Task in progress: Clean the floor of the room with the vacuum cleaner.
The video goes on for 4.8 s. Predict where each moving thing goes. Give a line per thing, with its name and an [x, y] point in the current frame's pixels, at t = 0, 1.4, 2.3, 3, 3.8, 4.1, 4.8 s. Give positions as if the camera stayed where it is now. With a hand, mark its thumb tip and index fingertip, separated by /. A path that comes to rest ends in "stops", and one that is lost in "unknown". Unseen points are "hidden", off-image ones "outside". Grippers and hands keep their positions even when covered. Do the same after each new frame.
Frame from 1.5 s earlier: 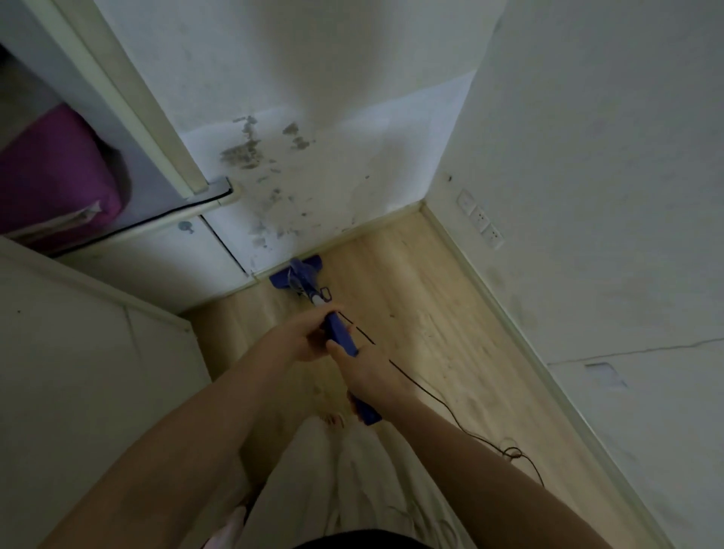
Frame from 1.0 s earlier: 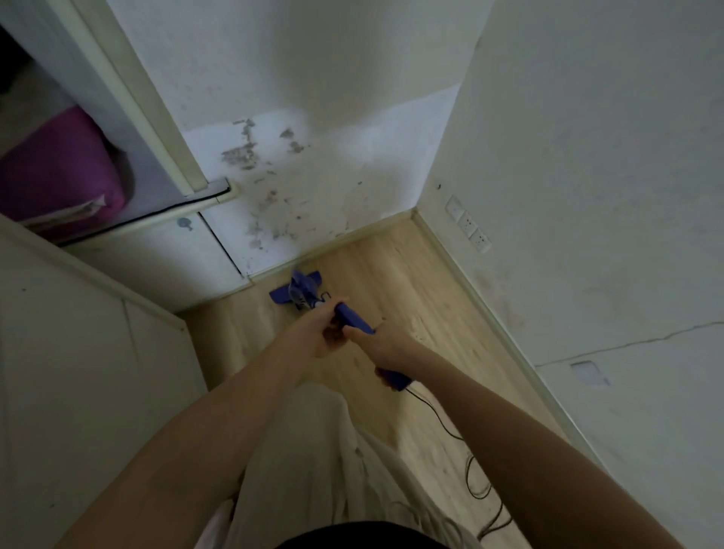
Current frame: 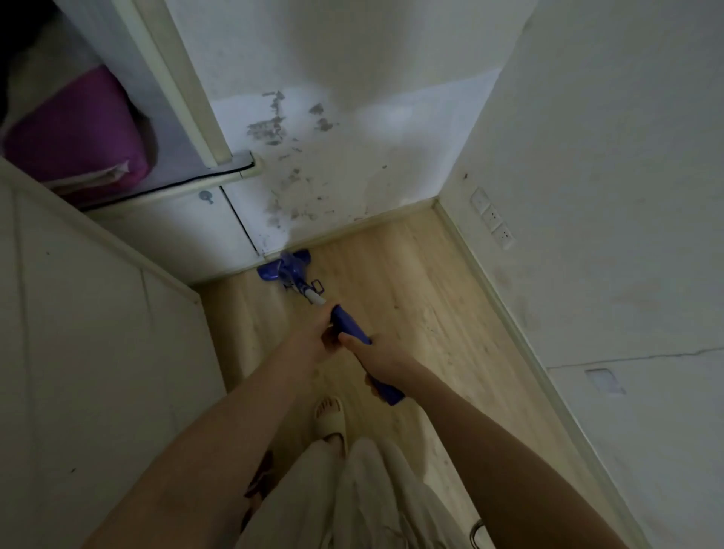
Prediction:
blue corded stick vacuum cleaner: [312, 294] [299, 371] [329, 439] [287, 377] [319, 401] [309, 400] [277, 344]
left hand: [344, 301]/[344, 316] [334, 374]/[334, 378] [378, 468]/[373, 468] [322, 397]/[319, 395] [360, 402]/[353, 397] [346, 413]/[342, 411] [317, 356]/[307, 350]
right hand: [341, 334]/[356, 358] [335, 427]/[342, 457] [380, 526]/[386, 541] [316, 444]/[320, 470] [367, 456]/[378, 487] [343, 471]/[352, 499] [302, 398]/[315, 427]

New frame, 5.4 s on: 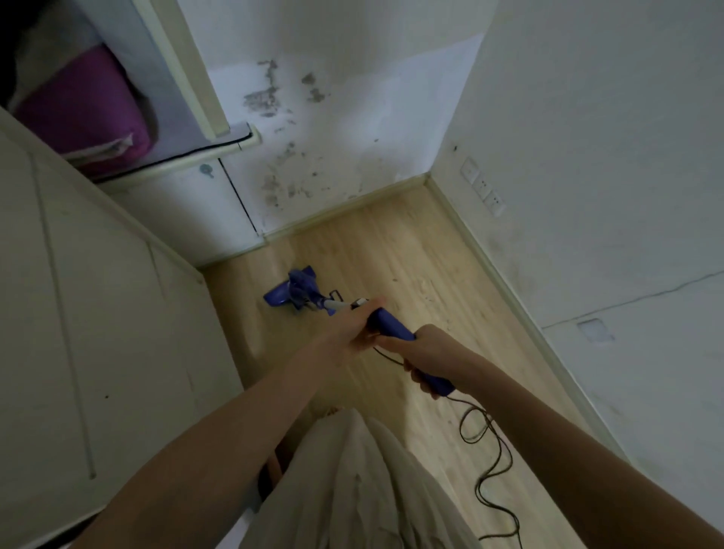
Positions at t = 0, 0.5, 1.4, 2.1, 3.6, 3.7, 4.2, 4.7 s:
blue corded stick vacuum cleaner: [330, 306] [300, 283] [389, 343] outside outside outside outside outside
left hand: [384, 300]/[379, 311] [339, 295]/[334, 299] [435, 362]/[429, 364] outside outside outside outside outside
right hand: [378, 338]/[404, 364] [317, 330]/[330, 347] [437, 430]/[435, 415] outside outside outside outside outside

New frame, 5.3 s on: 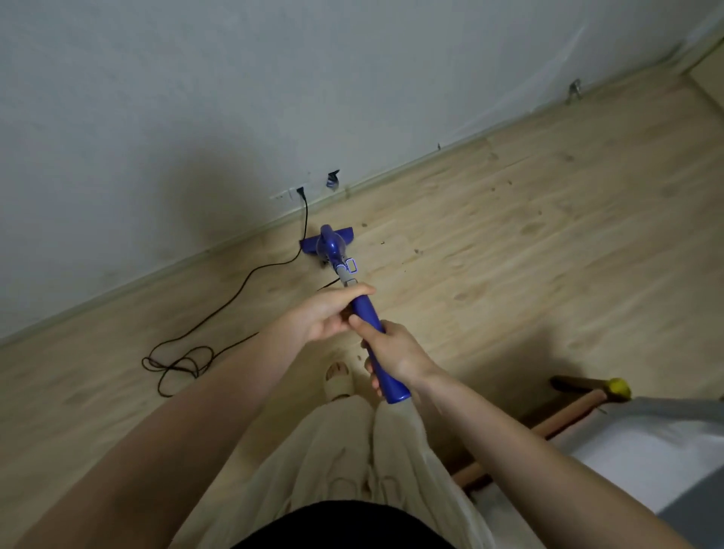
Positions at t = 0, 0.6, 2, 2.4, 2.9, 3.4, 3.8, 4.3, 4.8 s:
blue corded stick vacuum cleaner: [345, 274] [352, 218] [384, 204] [396, 204] [405, 196] [422, 204] [475, 238] [513, 263] [472, 208]
left hand: [375, 293]/[368, 299] [403, 227]/[398, 232] [413, 221]/[408, 225] [435, 215]/[428, 222] [437, 202]/[430, 210] [457, 210]/[450, 216] [519, 242]/[505, 248] [537, 273]/[526, 283] [498, 226]/[493, 230]
right hand: [353, 315]/[365, 341] [394, 247]/[410, 272] [400, 238]/[414, 267] [429, 233]/[450, 258] [435, 221]/[455, 247] [458, 233]/[476, 259] [532, 265]/[553, 295] [543, 301]/[554, 331] [503, 247]/[518, 272]

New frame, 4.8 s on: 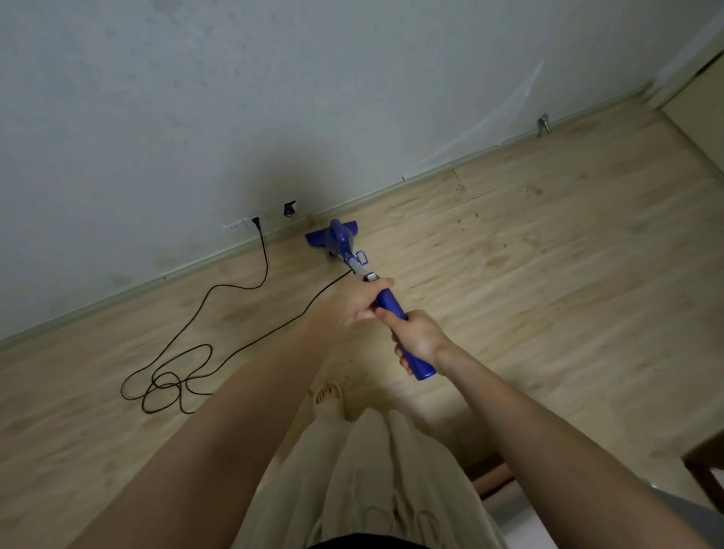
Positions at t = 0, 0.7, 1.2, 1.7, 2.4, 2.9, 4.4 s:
blue corded stick vacuum cleaner: [356, 264] [362, 233] [400, 207] [441, 228] [429, 245] [429, 218] [492, 252]
left hand: [391, 282]/[387, 285] [407, 249]/[404, 256] [432, 212]/[425, 224] [489, 230]/[455, 241] [454, 257]/[444, 265] [460, 227]/[453, 238] [530, 269]/[522, 274]
right hand: [378, 309]/[393, 336] [396, 269]/[415, 298] [427, 231]/[445, 254] [492, 249]/[515, 272] [447, 276]/[456, 305] [458, 247]/[476, 272] [532, 291]/[537, 322]

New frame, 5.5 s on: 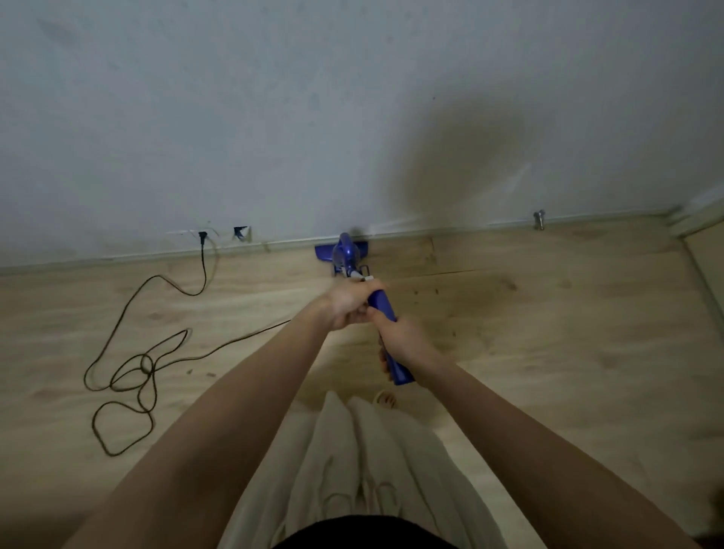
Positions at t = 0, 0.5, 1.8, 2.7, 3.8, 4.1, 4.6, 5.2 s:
blue corded stick vacuum cleaner: [355, 274] [353, 283] [389, 318] [453, 279] [453, 327] [448, 307] [448, 312] [471, 369]
left hand: [386, 287]/[383, 293] [378, 292]/[372, 299] [412, 330]/[406, 334] [464, 287]/[457, 299] [467, 333]/[459, 340] [463, 321]/[455, 326] [467, 327]/[461, 333] [490, 384]/[484, 391]
right hand: [369, 306]/[375, 335] [356, 318]/[359, 346] [392, 357]/[400, 391] [459, 314]/[461, 339] [458, 364]/[459, 390] [455, 351]/[460, 377] [461, 359]/[467, 385] [480, 414]/[485, 454]

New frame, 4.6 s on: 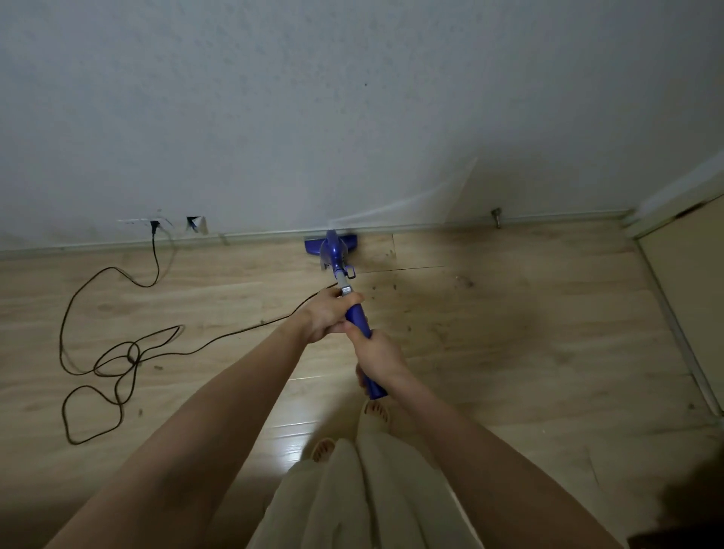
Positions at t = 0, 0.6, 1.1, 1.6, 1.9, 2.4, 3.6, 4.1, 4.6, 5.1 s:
blue corded stick vacuum cleaner: [342, 278] [345, 328] [357, 320] [387, 278] [420, 239] [433, 227] [374, 293] [367, 286] [411, 311] [443, 333]
left hand: [365, 296]/[361, 303] [373, 346]/[367, 355] [387, 338]/[383, 343] [406, 293]/[404, 300] [445, 254]/[438, 264] [447, 238]/[438, 252] [404, 297]/[402, 304] [399, 293]/[396, 299] [456, 315]/[452, 322] [471, 352]/[467, 357]
right hand: [347, 322]/[354, 350] [342, 369]/[344, 408] [361, 361]/[362, 396] [389, 314]/[395, 344] [433, 267]/[437, 294] [436, 256]/[441, 281] [402, 325]/[415, 348] [394, 318]/[412, 344] [455, 345]/[474, 377] [457, 375]/[459, 411]

